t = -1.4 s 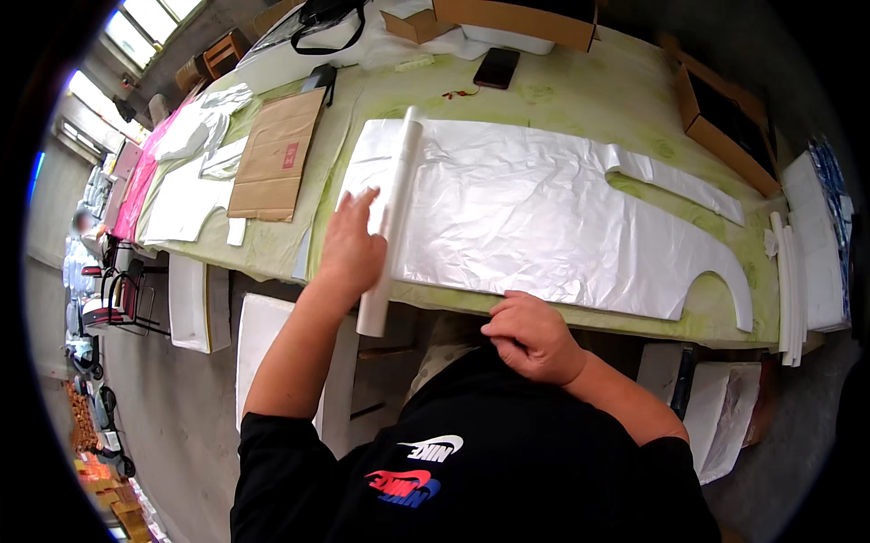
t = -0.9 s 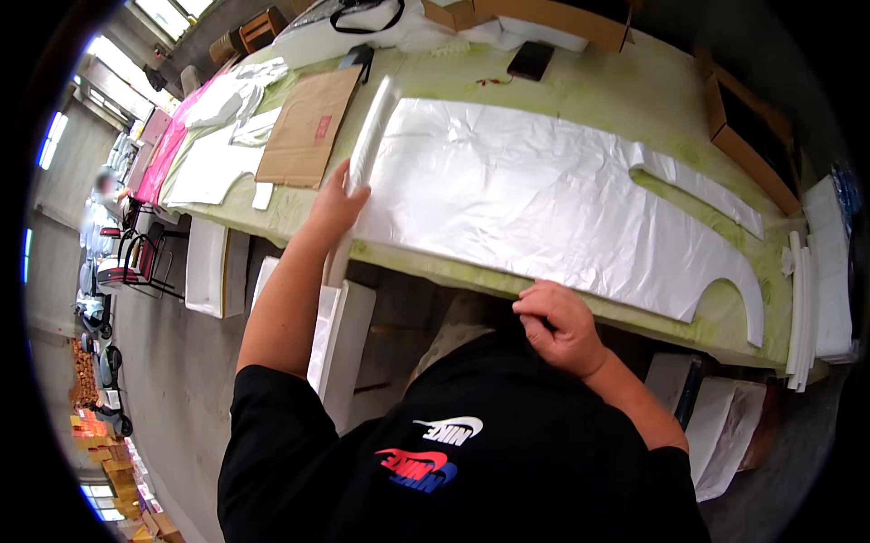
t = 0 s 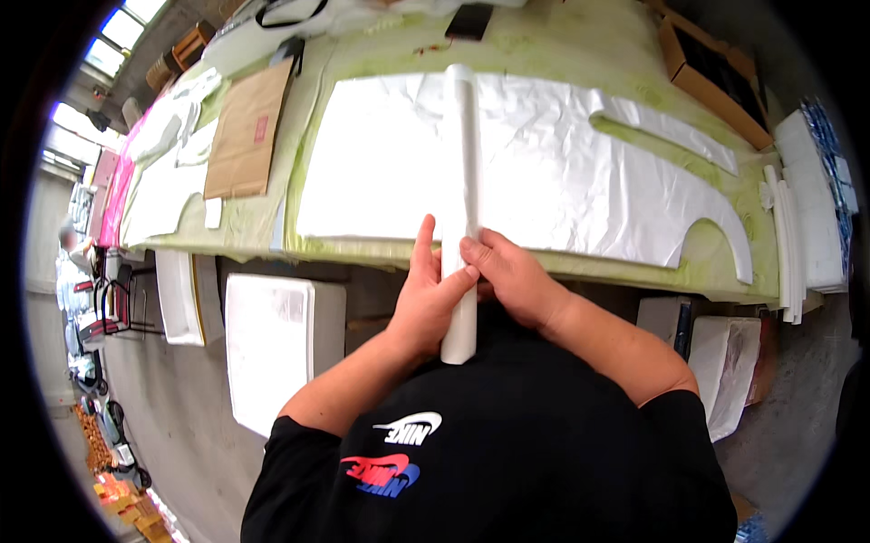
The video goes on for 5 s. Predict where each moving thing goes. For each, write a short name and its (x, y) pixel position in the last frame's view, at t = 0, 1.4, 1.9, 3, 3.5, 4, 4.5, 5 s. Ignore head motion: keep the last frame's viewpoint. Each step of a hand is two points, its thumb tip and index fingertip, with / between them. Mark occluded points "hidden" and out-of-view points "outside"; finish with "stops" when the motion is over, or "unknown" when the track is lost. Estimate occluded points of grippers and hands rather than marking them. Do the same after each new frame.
white rolling tube: (459, 210) (552, 229) (541, 224) (622, 239) (594, 152) (632, 153) stops
white plastic apron: (459, 183) (538, 206) (528, 200) (550, 194) (547, 203) (552, 214) (571, 199) (570, 197)
left hand: (471, 269)/(429, 222) (485, 116)/(484, 115) (479, 109)/(474, 112) (533, 291)/(564, 220) (520, 275)/(561, 246) (526, 264)/(554, 227) (539, 244)/(546, 209) (557, 247)/(573, 190)
right hand: (466, 238)/(453, 249) (580, 292)/(586, 268) (575, 306)/(586, 258) (661, 340)/(668, 305) (645, 217)/(654, 193) (610, 250)/(608, 212) (573, 252)/(572, 237) (573, 226)/(585, 202)

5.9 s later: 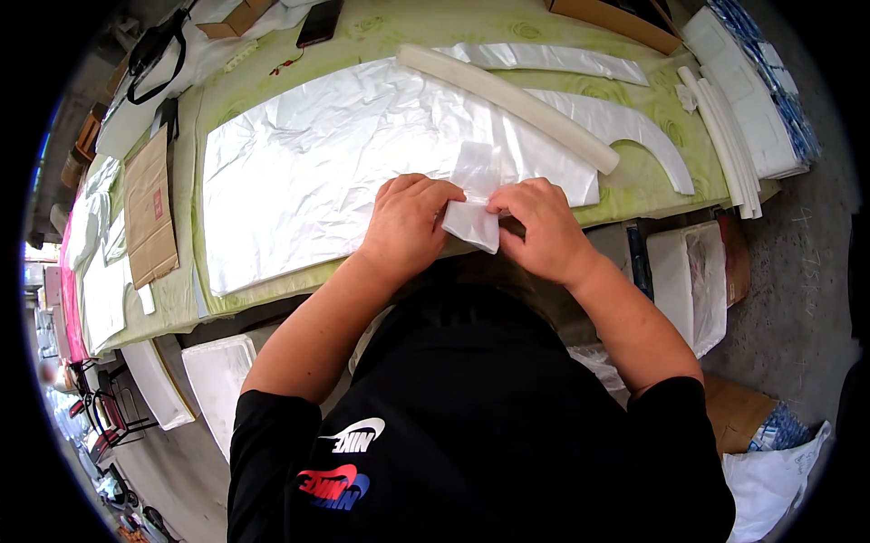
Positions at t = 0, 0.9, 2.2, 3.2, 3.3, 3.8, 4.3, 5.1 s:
white rolling tube: (515, 100) (515, 100) (515, 100) (495, 85) (506, 93) (477, 158) (460, 167) (460, 167)
white plastic apron: (473, 201) (484, 181) (234, 407) hidden hidden hidden hidden hidden
white plastic apron: (387, 152) (387, 152) (387, 152) (387, 152) (387, 152) (387, 152) (432, 154) (437, 144)
left hand: (446, 213)/(455, 190) (487, 233)/(488, 179) (227, 401)/(227, 394) (215, 370)/(205, 359) (219, 331)/(209, 315) (541, 168)/(545, 143) (552, 174)/(544, 164) (541, 84)/(534, 88)
right hand: (503, 224)/(497, 207) (497, 187)/(492, 145) (379, 268)/(369, 261) (558, 142)/(549, 107) (556, 160)/(548, 120) (499, 219)/(516, 185) (567, 240)/(571, 221) (555, 158)/(566, 110)

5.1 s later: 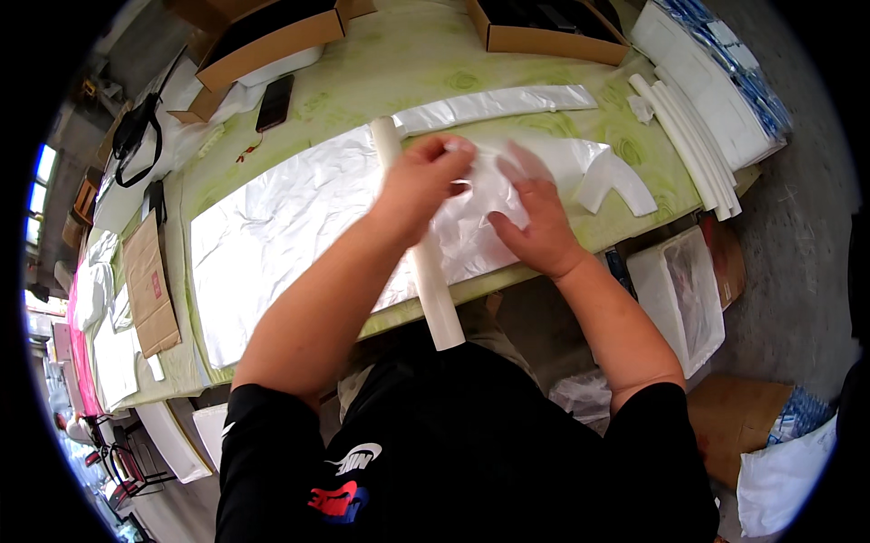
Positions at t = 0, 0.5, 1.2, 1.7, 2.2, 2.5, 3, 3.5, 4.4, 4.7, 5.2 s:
white rolling tube: (419, 233) (419, 233) (402, 230) (365, 245) (349, 250) (326, 259) (247, 286) (213, 297) (377, 260) (399, 268) (453, 296)
white plastic apron: (394, 210) (374, 225) (377, 217) (362, 228) (350, 231) (335, 234) (267, 256) (225, 267) (380, 232) (396, 242) (411, 243)
left hand: (466, 146)/(464, 149) (283, 216)/(269, 199) (382, 235)/(390, 206) (373, 273)/(363, 233) (316, 264)/(313, 233) (314, 261)/(324, 249) (240, 283)/(224, 265) (231, 285)/(196, 269) (335, 203)/(315, 176) (316, 183)/(315, 175) (323, 192)/(323, 186)
right hand: (500, 212)/(501, 162) (548, 191)/(552, 172) (412, 291)/(394, 277) (399, 185)/(400, 151) (341, 300)/(325, 286) (340, 332)/(329, 321) (331, 381)/(316, 379) (354, 370)/(338, 370) (406, 332)/(390, 271) (438, 341)/(416, 279) (540, 397)/(522, 336)

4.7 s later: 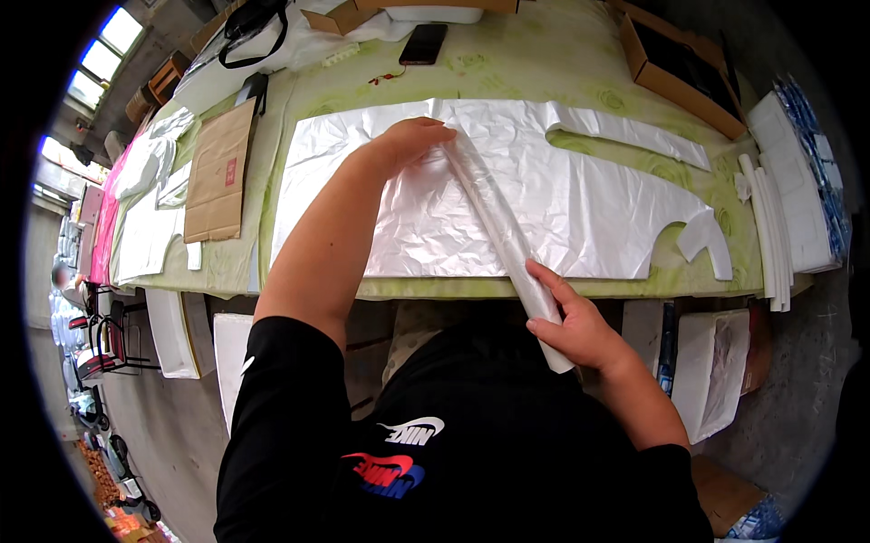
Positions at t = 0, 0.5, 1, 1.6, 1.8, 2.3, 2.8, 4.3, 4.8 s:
white rolling tube: (507, 246) (549, 291) (602, 370) (535, 199) (565, 172) (574, 185) stops
white plastic apron: (492, 221) (509, 231) (517, 227) (512, 261) (511, 262) (506, 251) (497, 217) (502, 231) (500, 226)
left hand: (451, 136)/(446, 129) (451, 147)/(448, 142) (502, 142)/(496, 112) (487, 298)/(526, 276) (494, 299)/(533, 278) (486, 272)/(476, 211) (506, 262)/(506, 205) (491, 245)/(489, 201) (465, 320)/(462, 285)
right hand: (531, 326)/(529, 261) (592, 408)/(594, 348) (626, 446)/(626, 407) (602, 246)/(607, 210) (606, 233)/(613, 192) (515, 261)/(513, 252) (512, 229)/(518, 220) (512, 234)/(525, 235) (510, 237)/(512, 196)

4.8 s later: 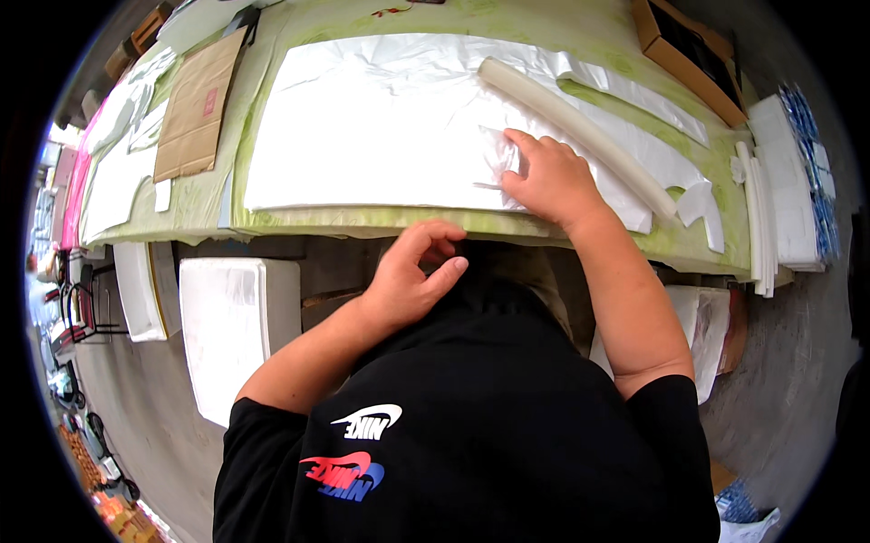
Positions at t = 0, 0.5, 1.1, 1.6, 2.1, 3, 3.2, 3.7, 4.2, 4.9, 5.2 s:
white rolling tube: (583, 132) (583, 132) (583, 132) (583, 132) (583, 132) (562, 164) (546, 164) stops
white plastic apron: (502, 166) (455, 254) (253, 374) (258, 373) hidden hidden hidden hidden hidden hidden hidden
white plastic apron: (438, 125) (438, 125) (438, 125) (438, 125) (438, 125) (438, 125) (438, 125) (438, 125) (494, 141) (509, 139) (513, 139)
left hand: (461, 260)/(459, 223) (442, 239)/(449, 235) (258, 384)/(251, 378) (269, 386)/(252, 378) (278, 393)/(273, 392) (448, 201)/(463, 161) (550, 224)/(583, 188) (613, 220)/(622, 198) (610, 194)/(608, 191) (611, 176)/(603, 172) (610, 174)/(601, 163)
right hand: (512, 177)/(515, 137) (470, 229)/(463, 214) (420, 245)/(410, 237) unknown

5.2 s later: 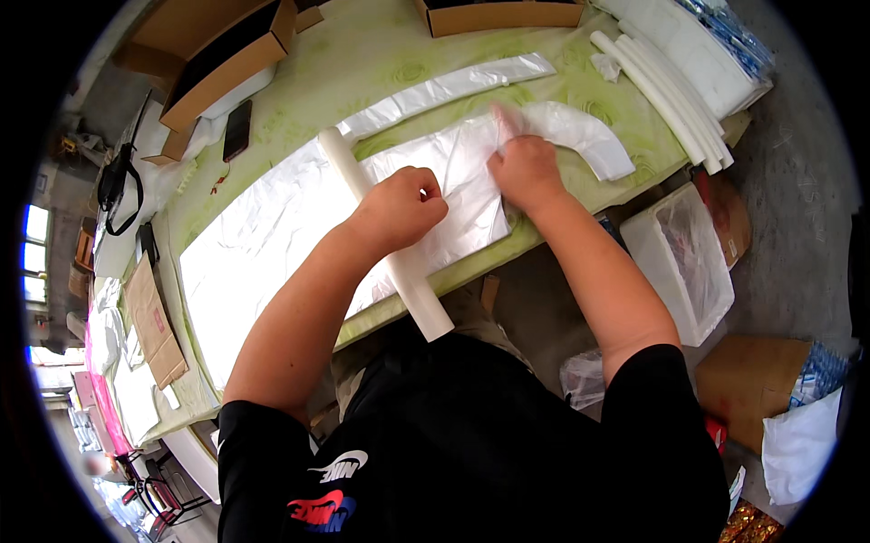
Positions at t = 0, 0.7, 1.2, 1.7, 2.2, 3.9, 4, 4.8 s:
white rolling tube: (385, 231) (385, 231) (385, 231) (369, 237) (334, 256) (239, 316) (230, 321) (280, 290)
white plastic apron: (353, 228) (347, 230) (322, 247) (320, 242) (308, 249) (226, 304) (219, 307) (258, 281)
left hand: (439, 201)/(432, 194) (247, 211)/(249, 191) (337, 248)/(322, 218) (352, 259)/(336, 210) (350, 296)/(337, 261) (241, 335)/(219, 302) (231, 338)/(211, 306) (275, 277)/(235, 249)
right hand: (488, 163)/(485, 126) (530, 132)/(536, 109) (439, 234)/(425, 213) (380, 319)/(358, 301) (354, 205)/(339, 171) (333, 383)/(318, 387) (335, 381)/(319, 384) (322, 370)/(292, 313)

